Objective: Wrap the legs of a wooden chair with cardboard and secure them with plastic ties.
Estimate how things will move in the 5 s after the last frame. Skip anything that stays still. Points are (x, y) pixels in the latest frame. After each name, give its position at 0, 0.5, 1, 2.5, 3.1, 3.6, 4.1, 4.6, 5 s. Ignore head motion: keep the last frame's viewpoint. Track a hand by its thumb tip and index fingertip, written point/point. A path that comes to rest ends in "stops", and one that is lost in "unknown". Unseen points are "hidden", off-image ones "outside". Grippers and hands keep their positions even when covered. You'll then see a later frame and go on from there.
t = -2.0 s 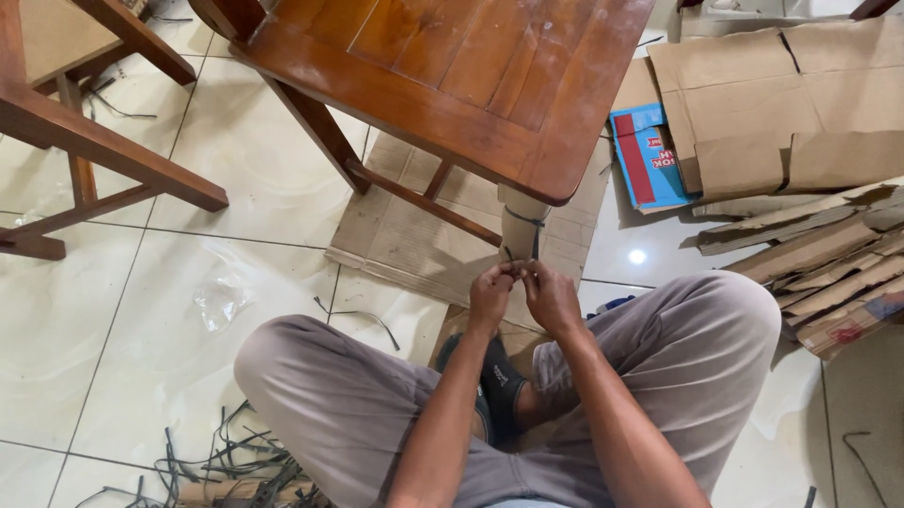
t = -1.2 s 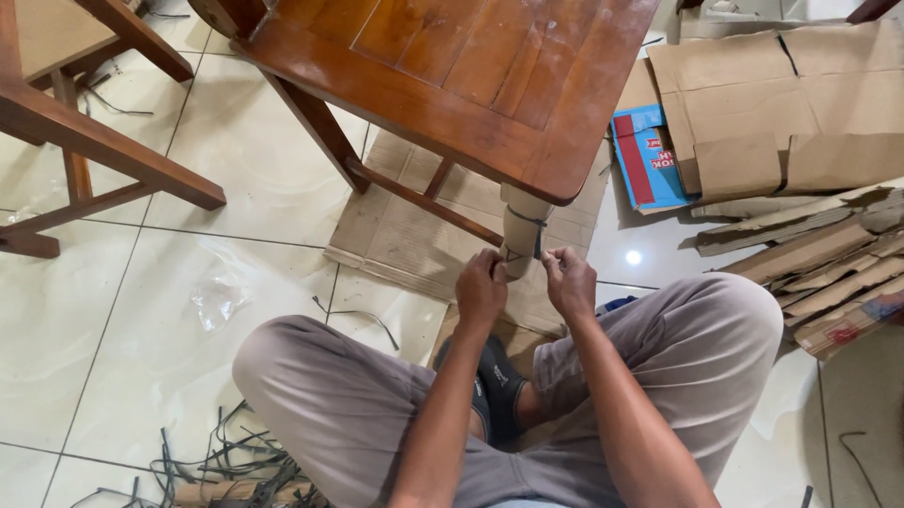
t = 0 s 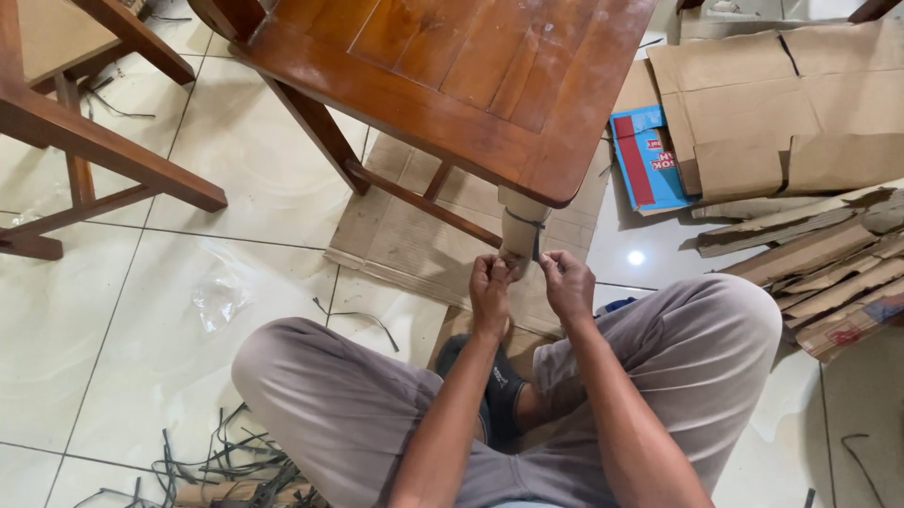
left hand: (500, 258)/(503, 259) (510, 267)/(513, 270) (507, 260)/(512, 261) (523, 256)/(523, 262) (522, 255)/(525, 255) (528, 266)/(525, 262) (523, 264)/(526, 257) (507, 257)/(508, 249) (506, 256)/(508, 248)
right hand: (542, 258)/(542, 258) (535, 264)/(533, 262) (519, 271)/(520, 263) (531, 263)/(538, 264) (532, 262)/(533, 265) (531, 261)/(533, 266) (530, 261)/(532, 266) (552, 258)/(550, 262) (561, 259)/(558, 267)

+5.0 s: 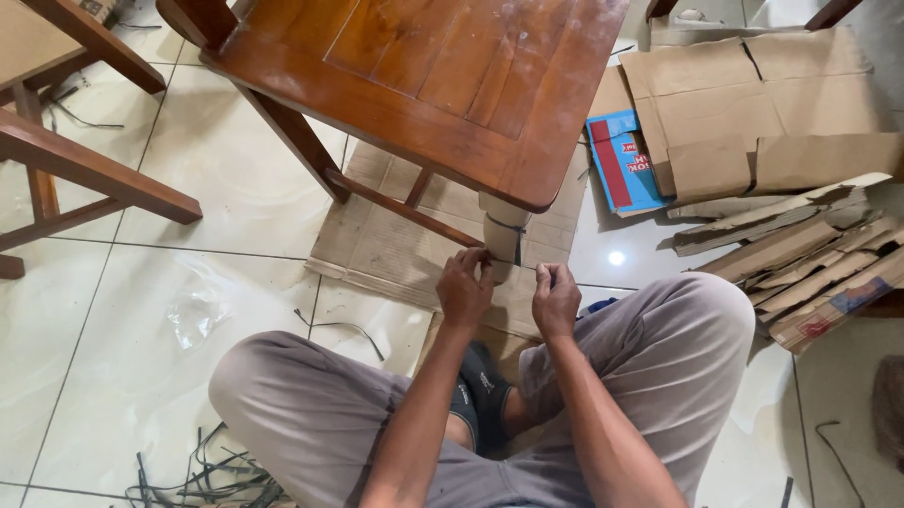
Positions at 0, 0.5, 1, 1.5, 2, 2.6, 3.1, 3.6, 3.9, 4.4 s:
left hand: (488, 265)/(489, 257) (480, 259)/(483, 251) (484, 271)/(483, 239) (465, 277)/(468, 262) (388, 330)/(388, 318) (311, 383)/(316, 373) (305, 407)/(308, 401) (302, 441)/(294, 442) (304, 448)/(299, 456) (244, 460)/(248, 451)
right hand: (542, 266)/(539, 274) (570, 265)/(568, 265) (553, 264)/(558, 254) (506, 295)/(507, 293) (419, 348)/(418, 341) (365, 376)/(365, 368) (339, 415)/(343, 406) (326, 437)/(329, 431) (326, 439)/(327, 432) (333, 435)/(335, 427)

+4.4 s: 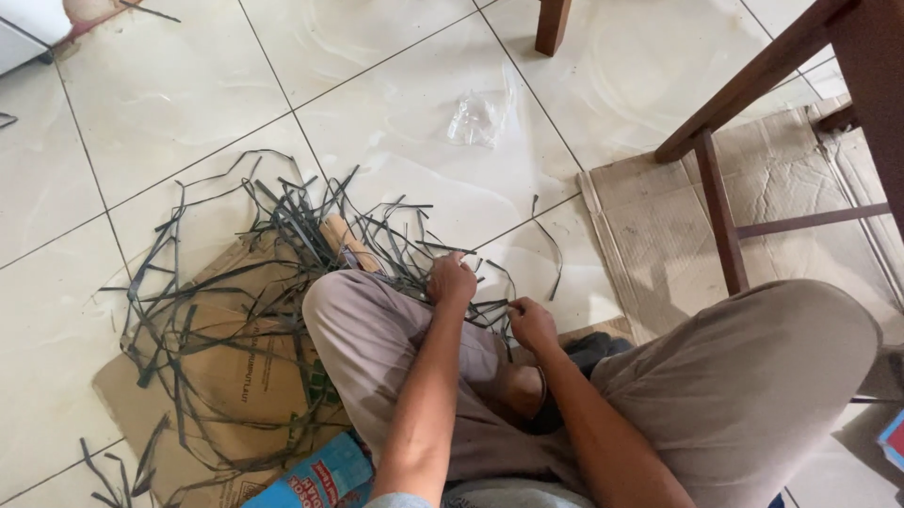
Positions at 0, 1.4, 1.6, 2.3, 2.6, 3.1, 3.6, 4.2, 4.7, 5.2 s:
thin black plastic tie: (473, 258) (491, 260) (510, 267) (568, 254) (598, 262) (690, 326) (762, 377) (778, 363) (747, 362) (745, 363)
left hand: (461, 263)/(462, 258) (474, 246)/(462, 250) (495, 244)/(491, 241) (541, 227)/(544, 230) (552, 221)/(552, 222) (690, 299)/(689, 305) (733, 321)/(726, 319) (753, 338)/(750, 337) (724, 343)/(731, 331) (721, 349)/(728, 336)
right hand: (509, 312)/(510, 307) (518, 305)/(516, 301) (528, 293)/(525, 291) (602, 287)/(594, 287) (650, 310)/(644, 309) (704, 340)/(705, 325) (783, 423)/(775, 425) (810, 401)/(803, 395) (799, 377)/(787, 370) (800, 379)/(765, 375)

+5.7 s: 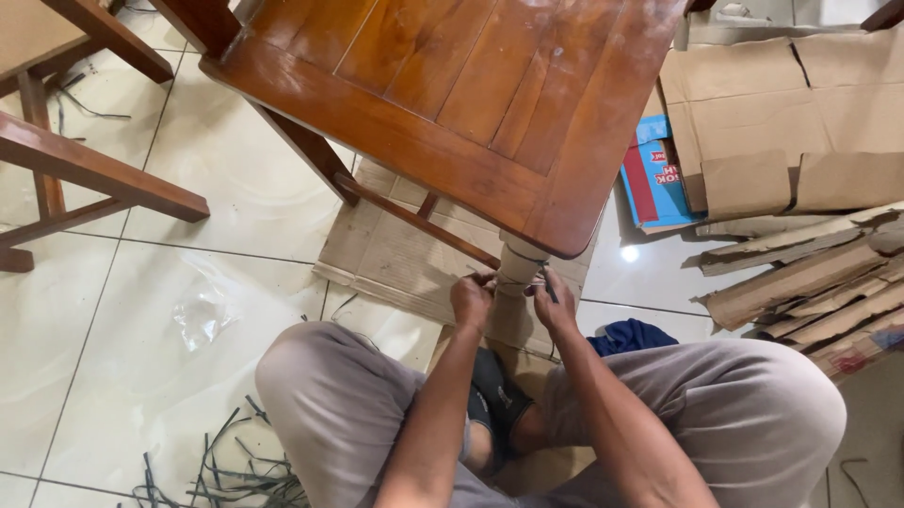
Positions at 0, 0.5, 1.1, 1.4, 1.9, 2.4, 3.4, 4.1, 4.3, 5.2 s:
left hand: (494, 285)/(495, 280) (504, 293)/(503, 293) (508, 293)/(504, 295) (516, 304)/(508, 298) (516, 304)/(512, 300) (508, 303)/(507, 301) (509, 305)/(507, 306) (506, 311)/(508, 303) (502, 303)/(503, 300) (511, 296)/(511, 295)
right hand: (537, 279)/(532, 272) (526, 300)/(525, 305) (516, 293)/(519, 294) (519, 291)/(524, 290) (542, 289)/(544, 279) (528, 283)/(530, 279) (533, 295)/(533, 299) (511, 296)/(515, 296) (513, 303)/(515, 302) (517, 295)/(517, 295)

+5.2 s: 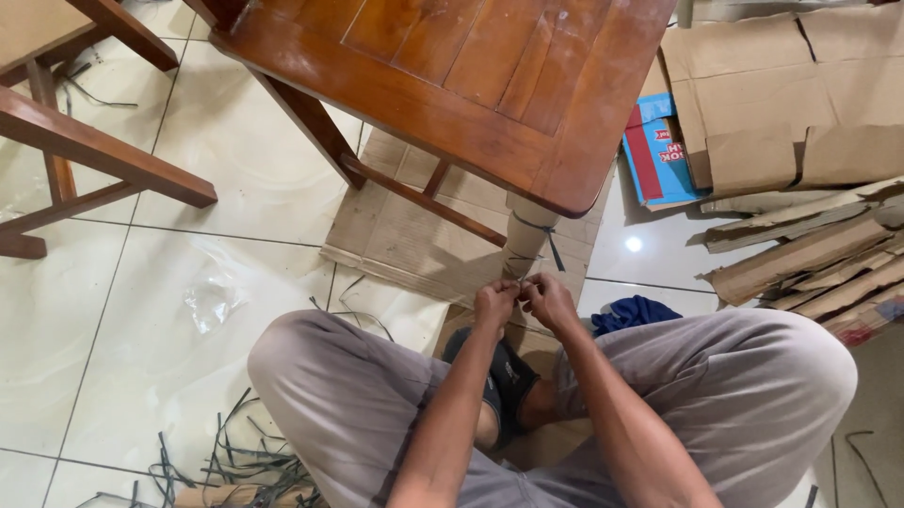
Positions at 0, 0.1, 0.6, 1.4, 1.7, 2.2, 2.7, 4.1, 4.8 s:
right hand: (527, 284)/(527, 285) (530, 287)/(526, 285) (527, 287)/(521, 280) (531, 284)/(529, 284) (531, 290)/(533, 286) (529, 290)/(520, 285) (541, 281)/(540, 281) (543, 258)/(543, 265) (536, 269)/(539, 271)

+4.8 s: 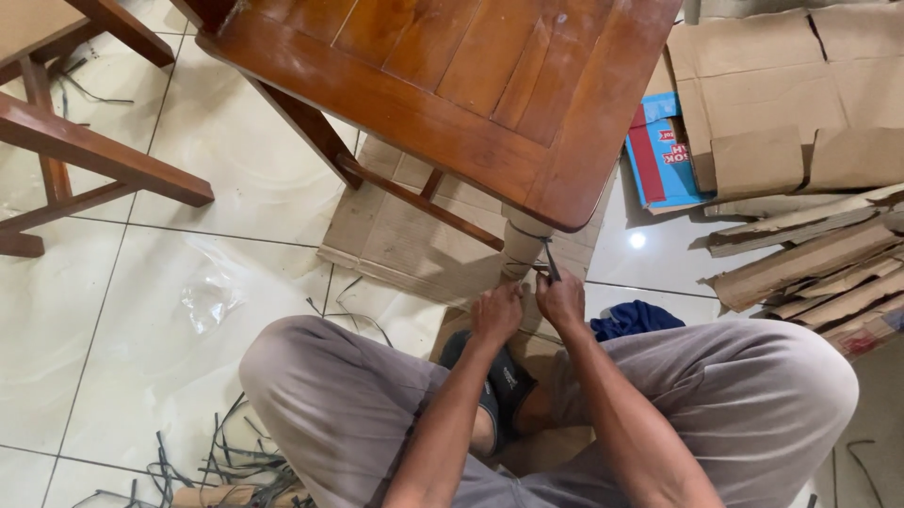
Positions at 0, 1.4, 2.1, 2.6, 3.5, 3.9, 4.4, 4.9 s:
left hand: (513, 295)/(522, 296) (511, 280)/(516, 275) (519, 278)/(515, 282) (507, 272)/(521, 275) (522, 285)/(521, 276) (522, 284)/(517, 278) (529, 282)/(519, 283) (524, 286)/(521, 286)
right hand: (538, 275)/(541, 277) (535, 284)/(532, 280) (530, 291)/(531, 280) (536, 291)/(530, 282) (535, 285)/(533, 274) (535, 287)/(529, 277) (531, 290)/(528, 282) (520, 288)/(527, 287)

